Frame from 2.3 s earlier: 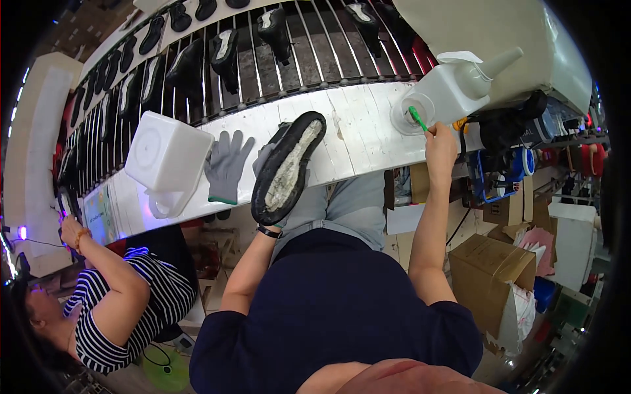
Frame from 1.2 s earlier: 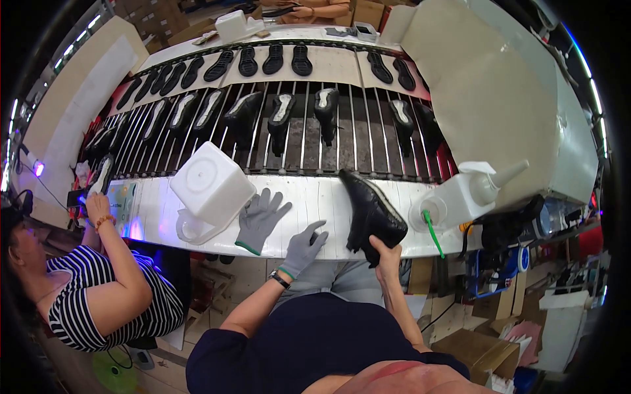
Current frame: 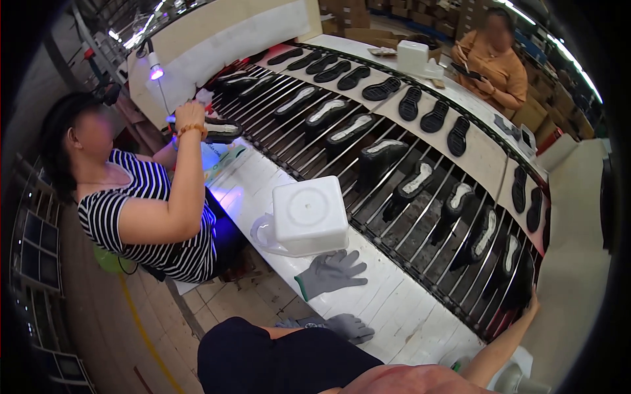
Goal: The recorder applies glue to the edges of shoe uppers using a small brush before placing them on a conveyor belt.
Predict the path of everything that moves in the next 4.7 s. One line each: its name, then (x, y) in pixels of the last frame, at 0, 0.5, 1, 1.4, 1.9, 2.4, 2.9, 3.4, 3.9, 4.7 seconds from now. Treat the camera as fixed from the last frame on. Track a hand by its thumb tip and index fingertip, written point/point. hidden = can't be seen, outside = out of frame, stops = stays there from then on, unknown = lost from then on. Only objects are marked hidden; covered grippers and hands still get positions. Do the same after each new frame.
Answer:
green glue brush: (456, 366) (456, 366) (456, 366) (459, 370) (457, 375) (443, 365) (371, 374) (414, 350) (398, 360) (382, 370)
black shoe upper with white underside: (521, 279) (525, 276) (524, 295) (368, 308) (352, 324) (364, 351) (369, 355) (368, 358) (369, 357) (367, 363)
left hand: (366, 338)/(371, 332) (364, 340)/(372, 333) (404, 334)/(417, 311) (375, 335)/(381, 310) (359, 349)/(371, 327) (365, 352)/(380, 336) (369, 364)/(379, 334) (370, 364)/(377, 342) (372, 361)/(379, 341) (371, 369)/(381, 352)
right hand: (536, 287)/(533, 293) (525, 281)/(536, 293) (543, 312)/(559, 300) (451, 391)/(461, 389) outside/(448, 390) (430, 387)/(436, 379) (364, 389)/(370, 386) (404, 371)/(404, 371) (398, 377)/(397, 376) (373, 389)/(376, 387)

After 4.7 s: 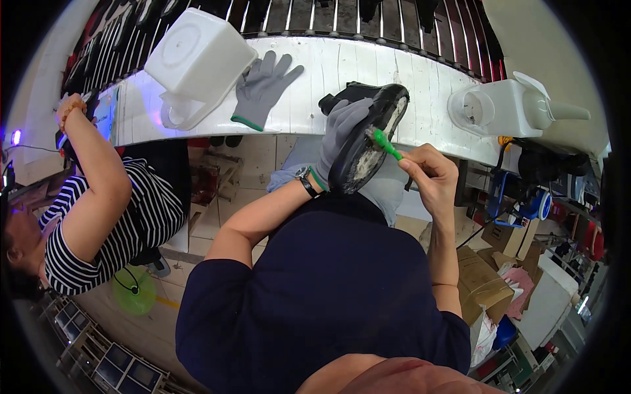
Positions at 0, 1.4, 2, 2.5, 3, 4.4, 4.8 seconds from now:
green glue brush: (392, 150) (424, 101) (434, 116) (474, 119) (484, 115) (433, 39) (438, 101)
black shoe upper with white underside: (367, 138) (391, 113) (387, 91) (349, 81) (354, 115) (393, 128) (388, 130)
left hand: (378, 145)/(367, 110) (370, 143)/(390, 115) (361, 110)/(387, 88) (336, 83)/(342, 69) (339, 77)/(363, 83) (397, 134)/(388, 91) (387, 123)/(384, 94)
right hand: (401, 161)/(402, 158) (445, 117)/(451, 106) (458, 119)/(464, 113) (477, 130)/(481, 133) (484, 125)/(476, 117) (450, 60)/(452, 58) (453, 116)/(460, 108)

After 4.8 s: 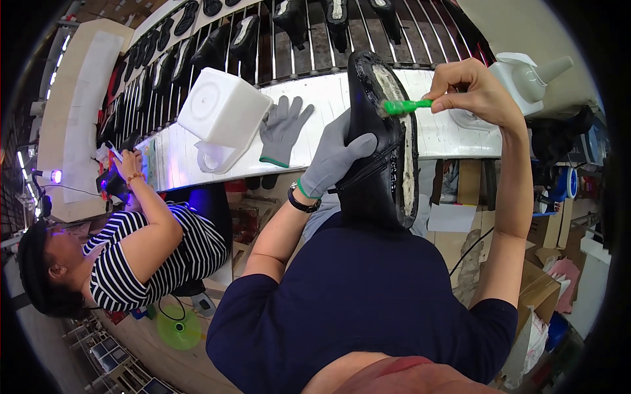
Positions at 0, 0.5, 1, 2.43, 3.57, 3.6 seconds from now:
green glue brush: (414, 104) (411, 127) (419, 121) (423, 159) (415, 157) (414, 156)
black shoe upper with white underside: (382, 143) (373, 134) (380, 136) (380, 150) (382, 191) (382, 190)
left hand: (374, 135)/(374, 113) (359, 121)/(361, 103) (368, 121)/(369, 112) (363, 122)/(371, 113) (407, 187)/(418, 192) (405, 187)/(416, 193)
right hand: (433, 113)/(438, 104) (432, 143)/(432, 134) (436, 127)/(440, 122) (442, 165)/(444, 155) (427, 164)/(424, 148) (426, 163)/(423, 147)

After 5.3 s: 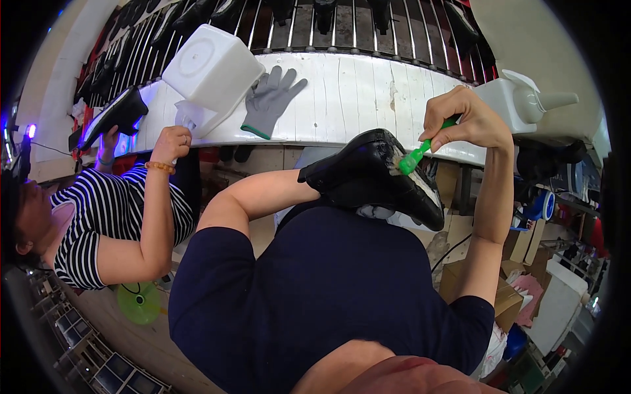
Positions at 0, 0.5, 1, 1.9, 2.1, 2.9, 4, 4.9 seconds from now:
green glue brush: (422, 150) (480, 61) (392, 91) (358, 154) (374, 138) (456, 113) (469, 141) (469, 141)
black shoe upper with white underside: (380, 177) (378, 104) (334, 126) (341, 125) (351, 124) (338, 109) (424, 12) (414, 14)
left hand: (391, 165)/(410, 182) (361, 92)/(370, 80) (343, 132)/(326, 111) (350, 138)/(330, 109) (350, 139)/(333, 112) (327, 107)/(318, 89) (343, 120)/(345, 112) (349, 131)/(352, 123)
right hand: (432, 153)/(429, 140) (488, 84)/(485, 78) (404, 102)/(403, 102) (365, 156)/(367, 149) (376, 149)/(378, 143) (450, 134)/(461, 122) (413, 28)/(434, 29) (482, 51)/(500, 61)

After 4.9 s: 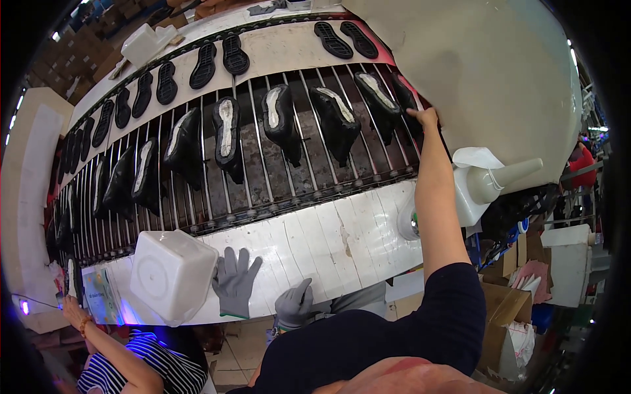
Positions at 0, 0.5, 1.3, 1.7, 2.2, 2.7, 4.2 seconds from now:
green glue brush: (414, 224) (414, 224) (414, 224) (414, 224) (414, 224) (416, 211) (355, 247)
black shoe upper with white underside: (405, 98) (392, 101) (389, 97) (389, 102) (410, 122) (312, 316) (336, 312)
left hand: (305, 289)/(304, 282) (308, 286)/(307, 280) (310, 286)/(308, 279) (312, 285)/(310, 278) (324, 269)/(314, 252) (332, 294)/(320, 277) (343, 296)/(322, 299)
right hand: (401, 110)/(421, 109) (397, 118)/(408, 112) (390, 118)/(408, 107) (391, 123)/(405, 110) (423, 122)/(431, 96) (425, 230)/(431, 224) (369, 274)/(370, 271)

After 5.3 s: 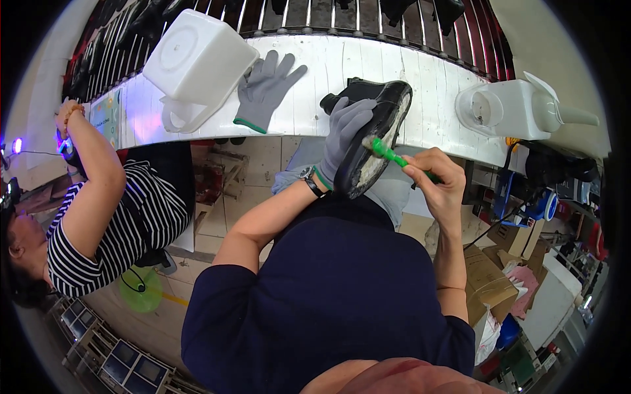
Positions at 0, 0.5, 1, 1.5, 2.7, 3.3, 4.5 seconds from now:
green glue brush: (394, 157) (402, 146) (413, 154) (430, 125) (499, 108) (452, 131) (450, 127)
black shoe upper with white underside: (373, 136) (373, 134) (389, 137) (395, 95) (382, 122) (395, 129) (393, 139)
left hand: (381, 142)/(370, 115) (388, 140)/(384, 106) (384, 170)/(407, 118) (370, 114)/(391, 99) (361, 76)/(385, 89) (392, 96)/(393, 86) (403, 120)/(399, 101)
right hand: (405, 170)/(406, 163) (415, 160)/(418, 154) (434, 162)/(441, 149) (456, 118)/(457, 114) (497, 125)/(492, 117) (460, 144)/(461, 135) (466, 135)/(468, 127)

